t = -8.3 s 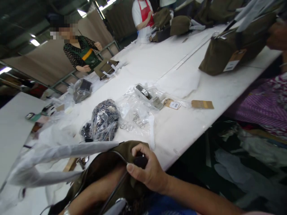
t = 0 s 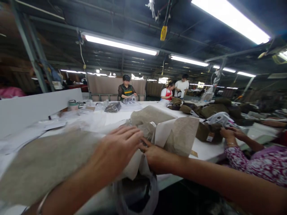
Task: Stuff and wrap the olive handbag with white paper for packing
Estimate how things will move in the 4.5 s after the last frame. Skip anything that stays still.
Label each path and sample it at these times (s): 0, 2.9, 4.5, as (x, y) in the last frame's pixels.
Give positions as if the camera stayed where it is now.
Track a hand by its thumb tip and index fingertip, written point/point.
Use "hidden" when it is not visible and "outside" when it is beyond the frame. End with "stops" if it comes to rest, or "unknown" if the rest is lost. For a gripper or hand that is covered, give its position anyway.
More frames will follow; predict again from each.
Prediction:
olive handbag with wrapped handles: (135, 188) (139, 156) (141, 166)
large white paper sheet: (141, 137) (154, 137) (139, 147)
left hand: (136, 148)/(142, 140) (130, 143)/(135, 139) unknown
right hand: (142, 164)/(135, 164) (144, 174)/(134, 152) (140, 136)/(140, 138)

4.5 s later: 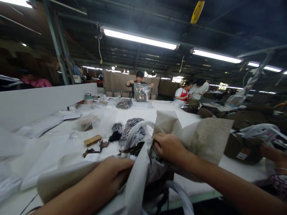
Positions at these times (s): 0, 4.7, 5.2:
olive handbag with wrapped handles: (155, 184) (127, 170) (152, 169)
large white paper sheet: (152, 156) hidden (173, 135)

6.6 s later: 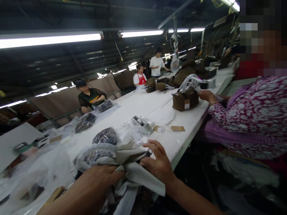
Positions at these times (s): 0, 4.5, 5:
olive handbag with wrapped handles: (114, 197) (112, 190) (112, 189)
right hand: (143, 159)/(143, 162) (138, 138)/(136, 143) (135, 144)/(135, 147)

